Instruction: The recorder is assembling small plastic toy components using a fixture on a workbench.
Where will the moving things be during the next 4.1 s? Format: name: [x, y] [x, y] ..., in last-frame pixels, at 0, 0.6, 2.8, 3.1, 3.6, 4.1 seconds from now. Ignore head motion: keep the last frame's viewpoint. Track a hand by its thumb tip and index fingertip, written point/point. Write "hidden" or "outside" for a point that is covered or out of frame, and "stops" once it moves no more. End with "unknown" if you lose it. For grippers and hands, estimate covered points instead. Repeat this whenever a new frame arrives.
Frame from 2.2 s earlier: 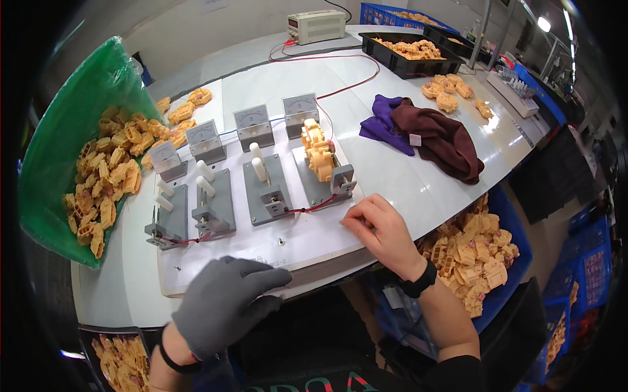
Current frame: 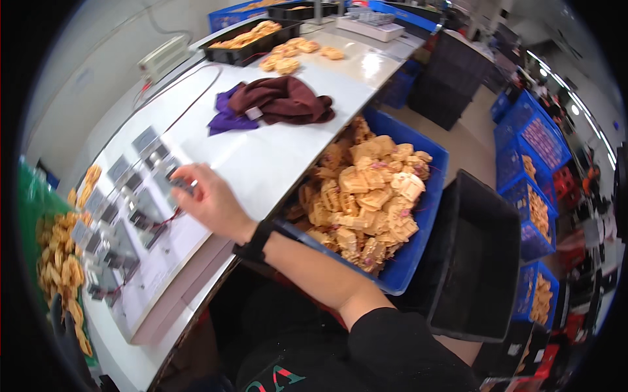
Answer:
tan plastic toy gearbox: hidden [79, 316] [72, 278] [80, 326] [94, 306] [98, 298]
right hand: [178, 193]/[178, 176] [221, 173]/[217, 156] [132, 307]/[120, 288] [126, 319]/[108, 299] [130, 306]/[110, 283] [121, 308]/[106, 285]

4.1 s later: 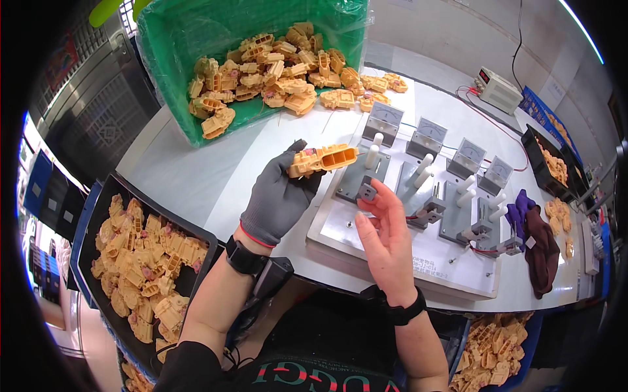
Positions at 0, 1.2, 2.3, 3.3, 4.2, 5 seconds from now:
tan plastic toy gearbox: [323, 160] [372, 134] [379, 156] stops
tan plastic toy gearbox: hidden hidden hidden hidden [323, 106] [279, 123]
left hand: [288, 154]/[302, 143] [364, 148]/[378, 114] [335, 254]/[327, 199] [318, 120]/[317, 100] [317, 123]/[315, 103] [285, 130]/[290, 112]
right hand: [359, 219]/[372, 185] [350, 234]/[362, 200] [352, 228]/[376, 191] [360, 237]/[362, 228] [374, 233]/[375, 227] [394, 228]/[396, 225]

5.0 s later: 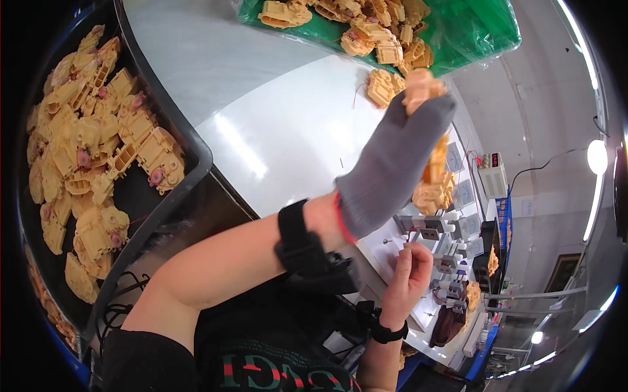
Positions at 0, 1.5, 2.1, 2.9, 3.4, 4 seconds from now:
tan plastic toy gearbox: [427, 113] [330, 190] [339, 191] [410, 289] [440, 224] [458, 203]
left hand: [443, 136]/[439, 112] [329, 192]/[329, 167] [333, 181]/[338, 151] [425, 266]/[423, 250] [450, 193]/[453, 199] [470, 171]/[469, 181]
right hand: [402, 252]/[405, 250] [406, 267]/[399, 270] [388, 262]/[399, 255] [408, 315]/[430, 271] [429, 271]/[442, 257] [424, 271]/[439, 257]

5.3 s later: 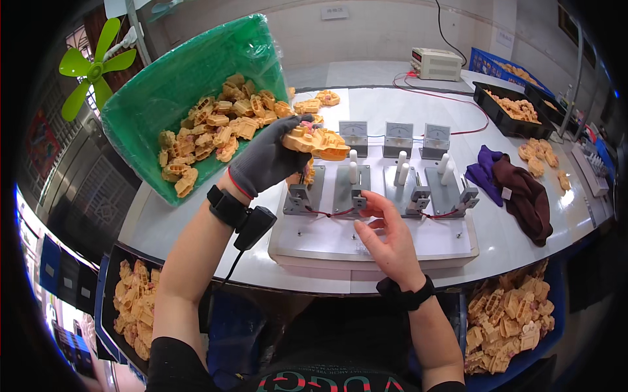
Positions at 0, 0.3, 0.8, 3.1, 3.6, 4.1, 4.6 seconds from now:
tan plastic toy gearbox: [316, 142] [330, 141] [353, 153] [350, 167] stops
tan plastic toy gearbox: [260, 150] [260, 150] [260, 150] [225, 168] [346, 249] [366, 245] [355, 243]
left hand: [292, 120]/[312, 120] [328, 123]/[331, 116] [356, 152]/[362, 134] [212, 180]/[225, 171] [329, 247]/[336, 222] [350, 235]/[363, 216] [354, 243]/[356, 209]
right hand: [358, 226]/[365, 195] [358, 230]/[362, 210] [357, 233]/[362, 209] [387, 225]/[388, 219] [368, 276]/[378, 259] [363, 284]/[382, 267] [426, 239]/[433, 224]

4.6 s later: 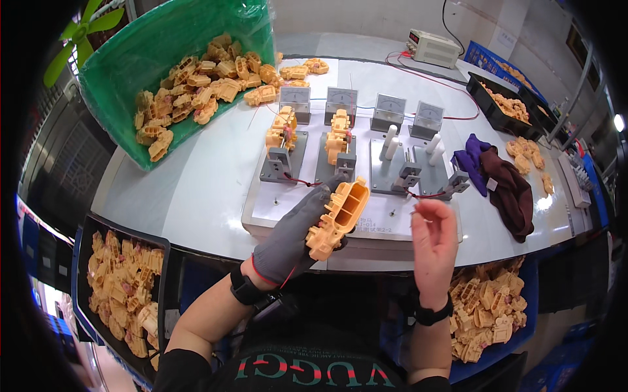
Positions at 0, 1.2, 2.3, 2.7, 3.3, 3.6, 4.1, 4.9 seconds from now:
tan plastic toy gearbox: [338, 219] [387, 125] [387, 143] stops
tan plastic toy gearbox: hidden hidden hidden hidden hidden hidden [213, 121] [295, 194]
left hand: [336, 218]/[341, 182] [406, 116]/[388, 100] [260, 224]/[257, 181] [263, 214]/[246, 188] [243, 191]/[234, 169] [207, 119]/[192, 104] [217, 112]/[205, 100] [244, 190]/[294, 189]
right hand: [413, 221]/[421, 205] [398, 204]/[406, 188] [428, 208]/[430, 200] [457, 222]/[456, 208] [461, 220]/[467, 200] [438, 211]/[432, 210] [424, 222]/[421, 219] [393, 224]/[392, 194]

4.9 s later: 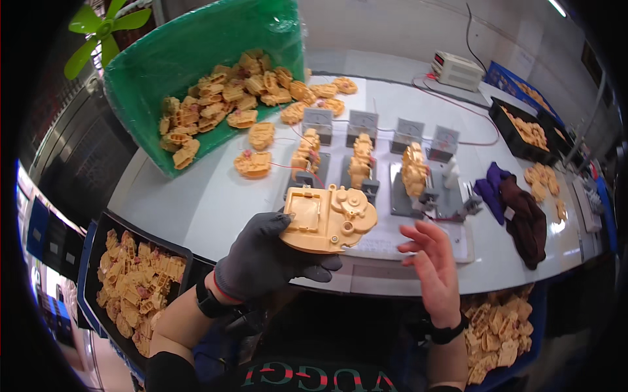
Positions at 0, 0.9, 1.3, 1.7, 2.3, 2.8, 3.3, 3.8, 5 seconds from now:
tan plastic toy gearbox: [328, 220] [404, 227] [399, 233] [405, 180] [441, 152] [447, 166] [450, 173] [448, 178] [457, 178]
left hand: [280, 213]/[326, 213] [394, 250]/[394, 215] [413, 259]/[413, 218] [413, 165]/[418, 156] [469, 144]/[454, 150] [469, 170]/[452, 157] [470, 175]/[449, 169] [465, 183]/[456, 150] [282, 246]/[282, 227]
right hand: [416, 251]/[417, 222] [445, 245]/[422, 228] [446, 249]/[418, 232] [470, 215]/[478, 204] [456, 208]/[465, 206] [463, 211]/[463, 213] [469, 209]/[469, 213] [473, 210]/[478, 200] [465, 244]/[462, 240]

